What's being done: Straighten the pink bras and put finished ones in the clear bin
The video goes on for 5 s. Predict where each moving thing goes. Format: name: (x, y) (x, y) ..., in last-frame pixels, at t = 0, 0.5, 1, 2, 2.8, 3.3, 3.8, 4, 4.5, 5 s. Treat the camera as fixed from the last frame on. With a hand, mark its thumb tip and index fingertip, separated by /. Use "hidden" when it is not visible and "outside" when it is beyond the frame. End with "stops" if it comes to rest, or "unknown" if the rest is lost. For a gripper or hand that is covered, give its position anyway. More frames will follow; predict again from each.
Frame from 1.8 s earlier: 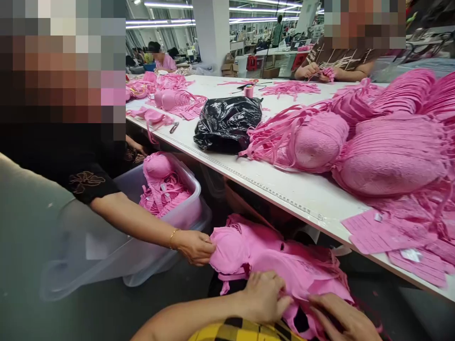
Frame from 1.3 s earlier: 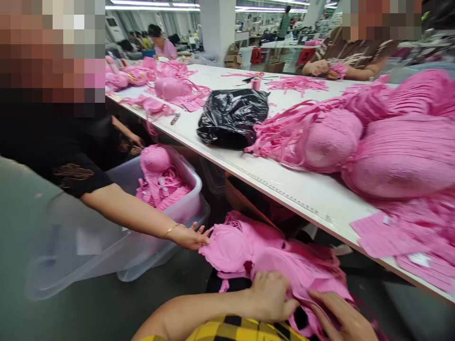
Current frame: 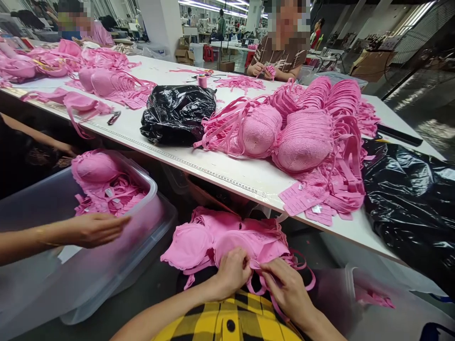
left hand: (246, 264)/(249, 266) (245, 258)/(248, 262) (247, 255)/(247, 259) (259, 259)/(261, 265) (260, 264)/(258, 265) (260, 269)/(256, 266) (261, 277)/(259, 277) (259, 274)/(257, 275) (253, 274)/(249, 272) (252, 272)/(249, 272)
right hand: (265, 271)/(258, 269) (262, 264)/(254, 264) (260, 259)/(254, 261) (257, 263)/(252, 258) (261, 264)/(254, 267) (256, 269)/(253, 270) (253, 271)/(255, 276) (253, 273)/(252, 276) (252, 278)/(247, 282) (252, 276)/(248, 280)

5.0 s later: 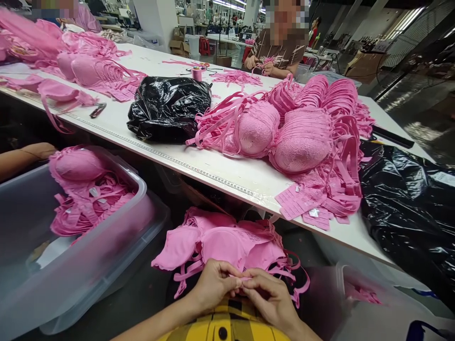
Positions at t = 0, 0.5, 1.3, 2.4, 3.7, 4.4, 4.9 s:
stack of pink bras: (225, 245) (224, 243) (224, 245) (224, 240) (225, 236) stops
left hand: (247, 282)/(244, 281) (248, 272)/(245, 272) (235, 263)/(237, 265) (236, 255)/(238, 264) (230, 247)/(233, 254) stops
right hand: (246, 287)/(242, 291) (246, 273)/(242, 279) (254, 272)/(250, 275) (246, 259)/(245, 263) (237, 249)/(232, 240) (231, 252)/(230, 251) (232, 251)/(230, 244)

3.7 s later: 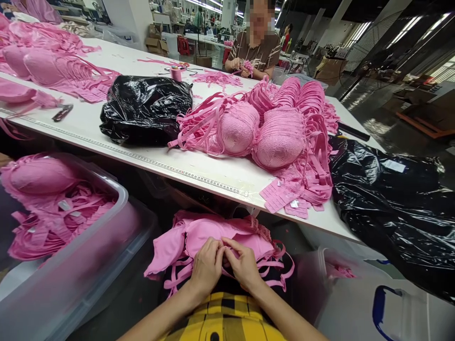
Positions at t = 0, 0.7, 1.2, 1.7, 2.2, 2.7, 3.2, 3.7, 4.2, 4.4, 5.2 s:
left hand: (221, 247)/(224, 253) (218, 245)/(220, 252) (218, 248)/(221, 254) (210, 256)/(212, 263) (228, 263)/(225, 259) (224, 268)/(221, 265) (228, 265)/(227, 276) (215, 256)/(220, 260) (218, 259)/(223, 263) (215, 253)/(218, 257) (216, 253)/(220, 256)
right hand: (228, 248)/(222, 240) (222, 251)/(221, 251) (223, 250)/(220, 244) (221, 245)/(221, 241) (222, 250)/(222, 250) (228, 263)/(227, 245) (227, 258)/(222, 257) (228, 260)/(220, 258) (227, 257)/(222, 256) (225, 260)/(223, 250) (221, 251)/(218, 254)

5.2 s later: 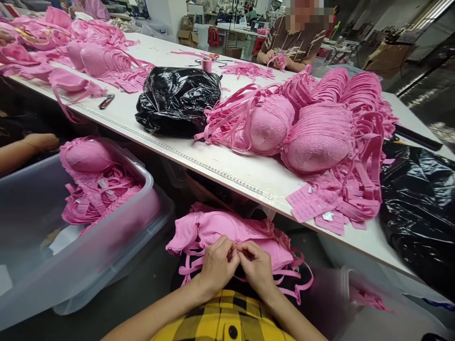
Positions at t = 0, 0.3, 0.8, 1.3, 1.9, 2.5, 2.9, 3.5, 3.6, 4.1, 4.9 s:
left hand: (231, 251)/(235, 255) (228, 248)/(230, 252) (228, 250)/(231, 255) (226, 246)/(228, 252) (227, 244)/(228, 252) (226, 245)/(228, 253) (221, 243)/(219, 244) (228, 246)/(224, 254) (230, 249)/(225, 258) (223, 247)/(223, 253) (226, 245)/(229, 250)
right hand: (237, 250)/(233, 252) (238, 259)/(237, 244) (234, 251)/(236, 251) (232, 251)/(231, 254) (236, 258)/(232, 247) (231, 241)/(234, 243) (233, 243)/(238, 244) (232, 247)/(236, 246) (231, 246)/(235, 247) (232, 247)/(233, 246) (231, 247)/(232, 236)

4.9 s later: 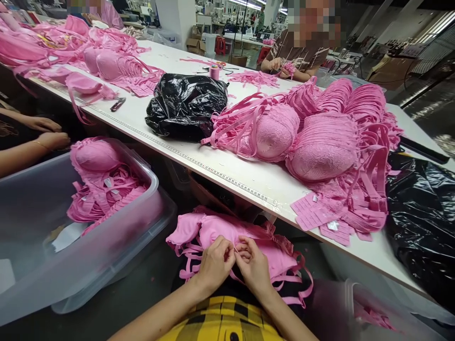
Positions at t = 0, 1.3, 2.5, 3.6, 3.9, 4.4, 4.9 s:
left hand: (230, 250)/(233, 255) (228, 248)/(230, 253) (225, 244)/(225, 251) (221, 253)/(220, 257) (218, 251)/(221, 257) (220, 252)/(219, 255) (218, 255)/(224, 261)
right hand: (234, 251)/(236, 240) (232, 245)/(237, 248) (229, 246)/(233, 246) (223, 247)/(229, 247) stops

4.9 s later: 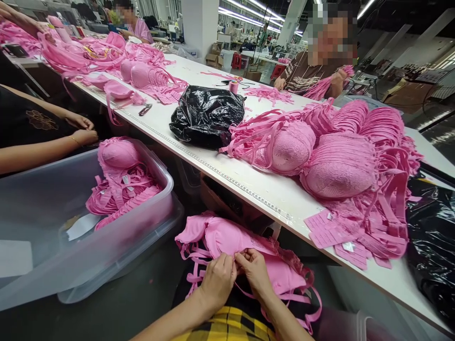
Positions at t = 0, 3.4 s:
stack of pink bras: (238, 246) (239, 264)
left hand: (228, 262)/(233, 269) (229, 249)/(220, 228)
right hand: (233, 252)/(239, 258) (249, 262)/(261, 274)

